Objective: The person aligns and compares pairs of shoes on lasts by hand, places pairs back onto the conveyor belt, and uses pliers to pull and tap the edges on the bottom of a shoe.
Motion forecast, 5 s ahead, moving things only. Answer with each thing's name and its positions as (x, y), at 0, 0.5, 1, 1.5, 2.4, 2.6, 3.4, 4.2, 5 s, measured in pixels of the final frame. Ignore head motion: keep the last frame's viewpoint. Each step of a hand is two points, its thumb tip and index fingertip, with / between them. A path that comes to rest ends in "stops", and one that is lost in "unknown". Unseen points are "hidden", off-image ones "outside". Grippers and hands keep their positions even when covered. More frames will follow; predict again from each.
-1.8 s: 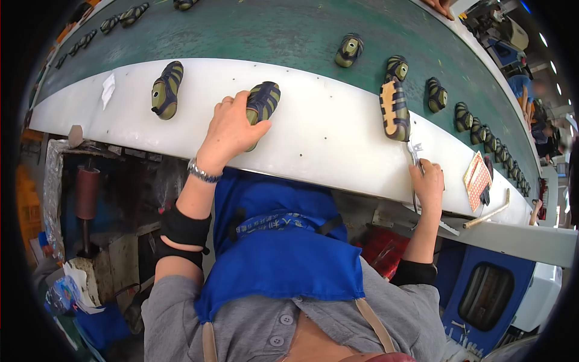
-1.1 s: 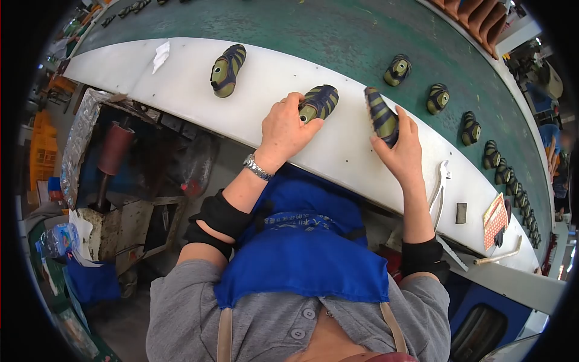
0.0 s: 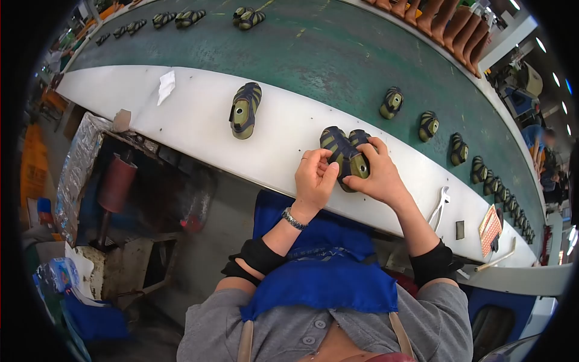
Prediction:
navy and olive sandal on last: (342, 156) (384, 66) (374, 40) (384, 53) stops
navy and olive sandal on last: (362, 143) (383, 109) (393, 86) (401, 65) stops
navy and olive sandal on last: (244, 110) (244, 110) (244, 110) (244, 110) (248, 101) (271, 111) (340, 150) (344, 154) (351, 147)
navy and olive sandal on last: (391, 102) (391, 102) (391, 102) (382, 96) (391, 145) (389, 145) (379, 155) (381, 157) (396, 149)
left hand: (335, 164)/(330, 153) (333, 164)/(330, 155) (336, 161)/(335, 150) (339, 162)/(335, 155) (258, 110)/(236, 98) (275, 113)/(264, 105) (348, 151)/(331, 151) (350, 161)/(335, 154) (360, 167)/(337, 142)
right hand: (347, 182)/(360, 150) (370, 124)/(373, 107) (363, 48)/(377, 43) (370, 97)/(391, 87) (398, 159)/(391, 132) (392, 156)/(379, 134) (370, 171)/(370, 149) (378, 169)/(369, 139) (374, 167)/(397, 133)

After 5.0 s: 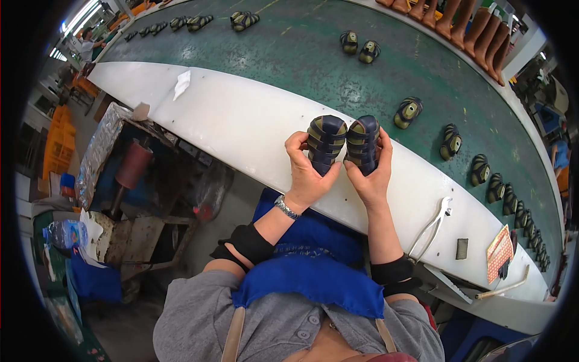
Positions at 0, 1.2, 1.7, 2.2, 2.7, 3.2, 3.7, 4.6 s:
navy and olive sandal on last: (326, 142) (323, 147) (324, 146) (326, 142) (320, 142) (340, 153) (435, 137) (317, 142)
navy and olive sandal on last: (363, 143) (411, 137) (372, 157) (363, 154) (383, 155) (389, 177) (389, 177) (394, 171)
left hand: (335, 164)/(305, 135) (335, 171)/(304, 132) (332, 168)/(304, 129) (332, 166)/(309, 125) (326, 166)/(305, 126) (345, 180)/(317, 135) (325, 174)/(303, 135) (306, 158)/(314, 137)
right hand: (349, 165)/(378, 130) (407, 124)/(435, 94) (360, 159)/(390, 142) (353, 151)/(373, 136) (376, 150)/(388, 138) (322, 155)/(364, 121) (396, 136)/(487, 116) (393, 183)/(410, 168)

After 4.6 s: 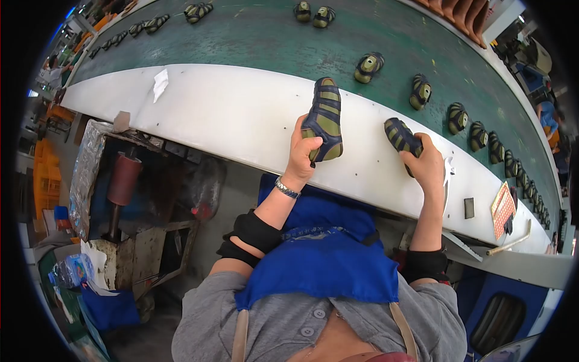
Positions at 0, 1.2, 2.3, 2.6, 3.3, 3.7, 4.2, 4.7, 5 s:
navy and olive sandal on last: (324, 120) (349, 119) (372, 14) (358, 19) stops
navy and olive sandal on last: (404, 141) (377, 111) (395, 11) (366, 24) stops
navy and olive sandal on last: (368, 67) (368, 67) (368, 67) (368, 67) (359, 76) (335, 120) (344, 115) (518, 82) (383, 115)
left hand: (317, 139)/(320, 115) (340, 140)/(333, 114) (354, 147)/(345, 122) (354, 146)/(345, 123) (353, 144)/(325, 103) (351, 151)/(322, 108) (356, 150)/(339, 111) (347, 147)/(326, 112) (350, 148)/(330, 106)
right hand: (404, 153)/(417, 137) (343, 134)/(370, 112) (367, 19)/(385, 16) (359, 23)/(377, 19) (351, 84)/(378, 42) (344, 134)/(361, 93) (317, 131)/(358, 91) (507, 97)/(514, 67) (353, 108)/(389, 91)

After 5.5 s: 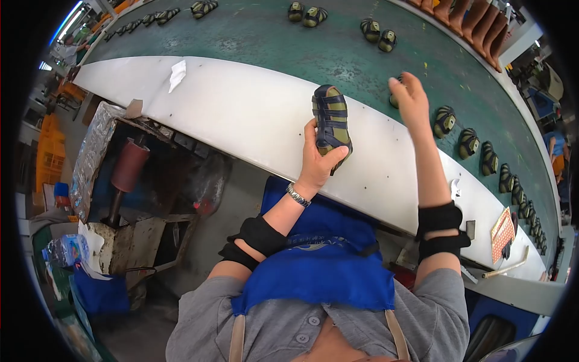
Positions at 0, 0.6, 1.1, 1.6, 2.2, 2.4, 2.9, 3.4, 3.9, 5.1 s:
navy and olive sandal on last: (332, 125) (342, 127) (353, 140) (355, 147) (358, 152) (359, 152) (358, 154) (357, 154) (360, 137) (336, 135)
navy and olive sandal on last: (396, 93) (412, 89) (383, 142) (382, 151) (383, 155) (384, 155) (385, 156) (386, 157) (395, 148) (404, 134)
left hand: (345, 148)/(326, 119) (347, 147)/(343, 122) (351, 150)/(355, 135) (355, 149)/(361, 142) (363, 147)/(367, 151) (365, 146)/(366, 151) (365, 147)/(366, 151) (367, 152)/(366, 145) (369, 154)/(350, 121) (348, 154)/(325, 124)
right hand: (390, 79)/(402, 74) (412, 93)/(417, 86) (383, 165)/(389, 138) (390, 157)/(383, 136) (392, 157)/(379, 142) (391, 157)/(379, 143) (393, 158)/(380, 142) (389, 172)/(388, 134) (382, 165)/(410, 135) (391, 140)/(419, 124)

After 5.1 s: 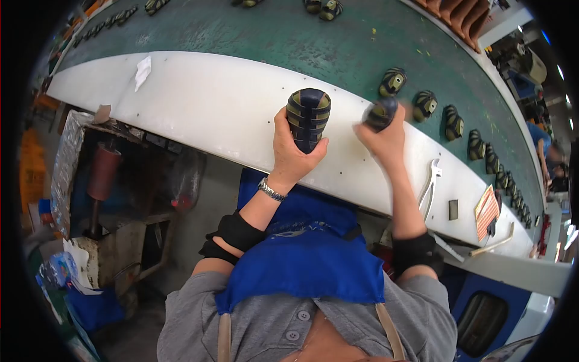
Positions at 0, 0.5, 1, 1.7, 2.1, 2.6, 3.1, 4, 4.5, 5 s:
navy and olive sandal on last: (308, 119) (288, 124) (299, 113) (302, 115) (315, 111) (314, 112) (323, 113) (345, 17) (345, 12) (345, 12)
navy and olive sandal on last: (381, 114) (335, 127) (333, 115) (335, 116) (343, 111) (338, 99) (336, 90) (361, 37) (368, 20) (368, 20)
navy and olive sandal on last: (392, 82) (392, 82) (392, 82) (392, 82) (392, 82) (392, 82) (392, 82) (392, 82) (364, 61) (330, 105)
left hand: (322, 139)/(295, 108) (290, 132)/(276, 107) (311, 146)/(283, 98) (312, 144)/(283, 99) (315, 145)/(289, 99) (318, 150)/(285, 99) (314, 144)/(291, 101) (305, 134)/(303, 109) (306, 129)/(303, 111) (308, 134)/(289, 100)
right hand: (367, 120)/(396, 103) (342, 124)/(337, 99) (318, 147)/(349, 103) (320, 144)/(352, 104) (313, 138)/(348, 103) (314, 144)/(333, 107) (330, 140)/(336, 103) (345, 11)/(360, 5) (342, 66)/(362, 55) (303, 165)/(302, 118)

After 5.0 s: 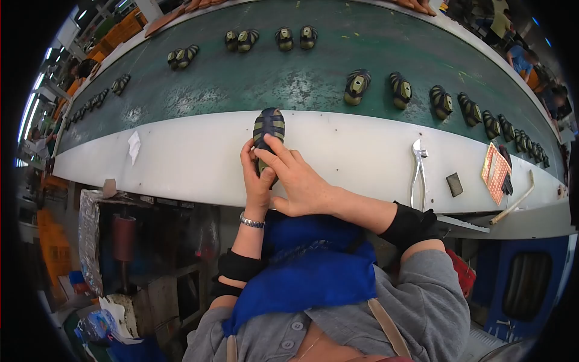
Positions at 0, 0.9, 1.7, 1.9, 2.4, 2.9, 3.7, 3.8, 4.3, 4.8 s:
navy and olive sandal on last: (269, 138) (264, 143) (268, 155) (271, 153) (261, 150) stops
navy and olive sandal on last: (356, 87) (306, 126) (301, 147) stops
silver metal pliers: (419, 173) (419, 173) (419, 173) (419, 173) (419, 173) (419, 173) (419, 173) (419, 173) (419, 173) (448, 166)
left hand: (270, 165)/(253, 140) (278, 162)/(250, 143) (255, 167)/(248, 150) (259, 166)/(250, 149) (238, 157)/(241, 144) (237, 155)/(239, 146) (251, 159)/(246, 151) (252, 160)/(250, 151) (241, 158)/(243, 149) (243, 157)/(245, 148)
right hand: (277, 193)/(260, 154) (300, 153)/(310, 121) (408, 183)/(428, 159) (409, 181)/(430, 157) (409, 178)/(434, 160) (411, 176)/(435, 162) (413, 173)/(435, 162) (413, 174)/(435, 162) (412, 174)/(439, 162) (442, 181)/(460, 168)

